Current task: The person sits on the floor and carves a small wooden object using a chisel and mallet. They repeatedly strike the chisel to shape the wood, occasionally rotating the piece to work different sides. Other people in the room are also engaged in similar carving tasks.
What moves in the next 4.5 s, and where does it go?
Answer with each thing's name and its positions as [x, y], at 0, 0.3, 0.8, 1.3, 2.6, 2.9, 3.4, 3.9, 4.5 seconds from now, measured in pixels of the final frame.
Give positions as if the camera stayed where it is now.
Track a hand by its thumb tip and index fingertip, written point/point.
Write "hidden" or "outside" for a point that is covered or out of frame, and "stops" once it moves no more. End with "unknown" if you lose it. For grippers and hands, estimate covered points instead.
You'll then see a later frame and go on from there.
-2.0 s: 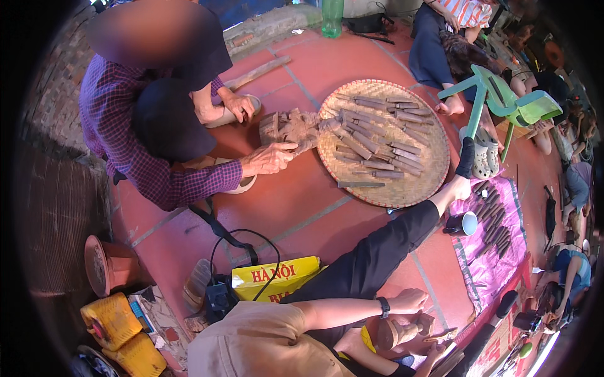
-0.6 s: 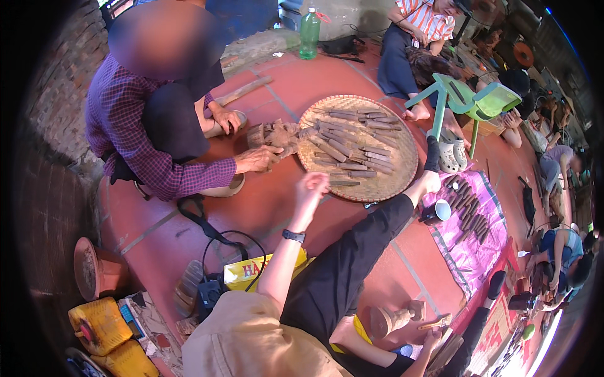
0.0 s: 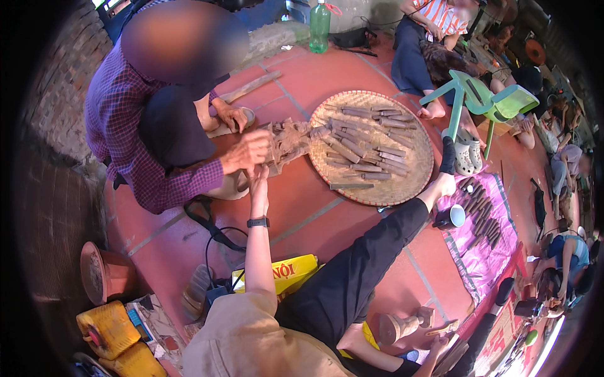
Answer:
left hand: [266, 166]/[249, 155] [270, 153]/[248, 152] [283, 152]/[266, 139] [287, 163]/[260, 146] [288, 168]/[262, 150] unknown

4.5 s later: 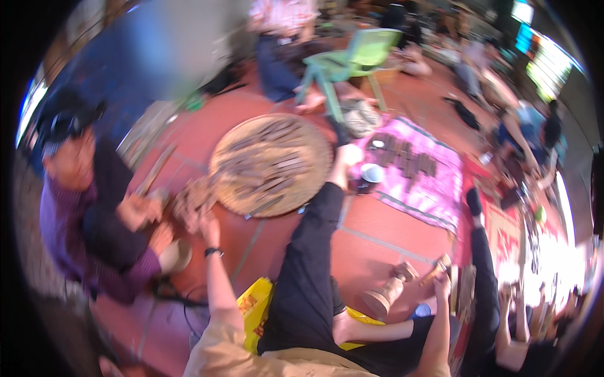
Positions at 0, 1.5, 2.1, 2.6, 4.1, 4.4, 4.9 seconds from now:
small wooden figurine with round base: [389, 290] [391, 289] [389, 287] [392, 287] [384, 264] [385, 263] [394, 264]
small thin carving tool: hidden hidden hidden hidden [477, 282] [456, 272] hidden
left hand: [211, 211]/[207, 203] [393, 287]/[391, 272] [393, 282]/[388, 281] [395, 281]/[389, 281] [384, 277]/[378, 251] [385, 276]/[378, 251] [394, 277]/[387, 250]
right hand: [434, 281]/[439, 276] [438, 269]/[441, 265] [406, 280]/[410, 276] [408, 278]/[412, 277] [476, 283]/[477, 281] [456, 277]/[456, 274] [439, 279]/[438, 279]

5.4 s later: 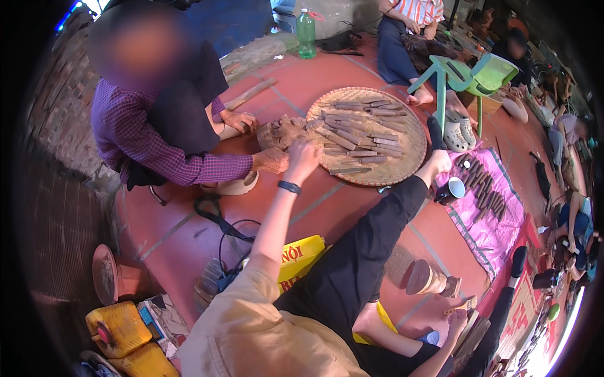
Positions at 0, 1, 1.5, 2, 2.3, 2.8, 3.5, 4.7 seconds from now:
small wooden figurine with round base: [431, 281] [431, 281] [431, 281] [431, 281] [431, 281] [431, 281] [431, 281] [420, 274]
left hand: [312, 151]/[307, 144] [270, 152]/[277, 149] [271, 155]/[278, 148] [271, 155]/[278, 147] [270, 154]/[277, 150] [264, 156]/[271, 155] [271, 153]/[271, 159] [414, 268]/[416, 253]
right hand: [452, 309]/[453, 308] [449, 310]/[453, 307] [449, 309]/[453, 306] [449, 310]/[453, 307] [448, 310]/[452, 307] [449, 310]/[452, 307] [448, 309]/[452, 306] [484, 325]/[487, 323]

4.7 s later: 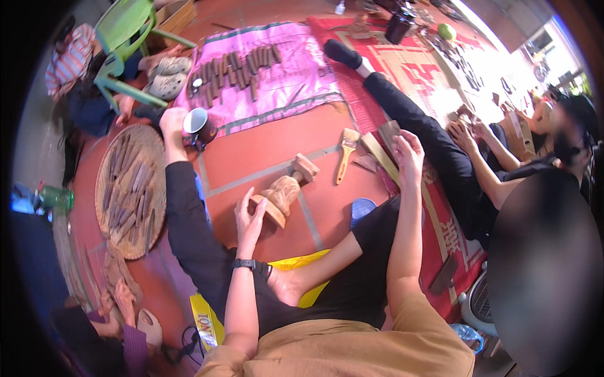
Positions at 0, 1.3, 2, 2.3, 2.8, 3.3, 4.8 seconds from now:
small wooden figurine with round base: [283, 191] [301, 184] [298, 179] [298, 179] [300, 181] [294, 181] [288, 189]
small thin carving tool: [396, 135] hidden hidden hidden hidden hidden [335, 151]
left hand: [266, 201]/[255, 188] [281, 194]/[264, 183] [293, 206]/[258, 179] [294, 207]/[260, 179] [293, 207]/[260, 181] [288, 207]/[260, 182] [288, 212]/[265, 185]
right hand: [402, 139]/[403, 133] [373, 149]/[380, 150] [350, 149]/[345, 143] [348, 147]/[347, 143] [344, 144]/[341, 140] [342, 149]/[340, 146] [330, 158]/[335, 149]

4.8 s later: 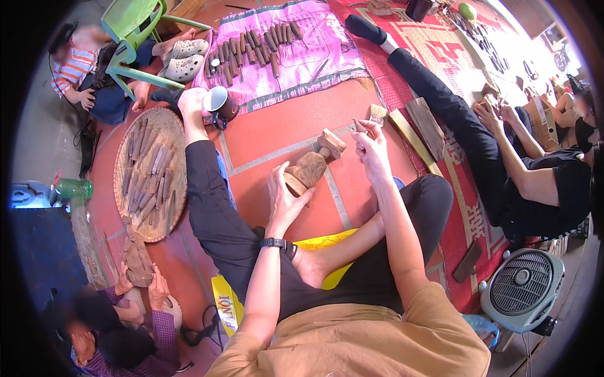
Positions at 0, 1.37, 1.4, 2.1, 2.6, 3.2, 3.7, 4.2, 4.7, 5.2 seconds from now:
right hand: [355, 133]/[358, 124] [298, 171]/[300, 168] [298, 171]/[300, 168] [300, 168]/[305, 162] [298, 164]/[301, 158] [299, 166]/[303, 159] [300, 165]/[304, 159] [297, 161]/[303, 156] stops

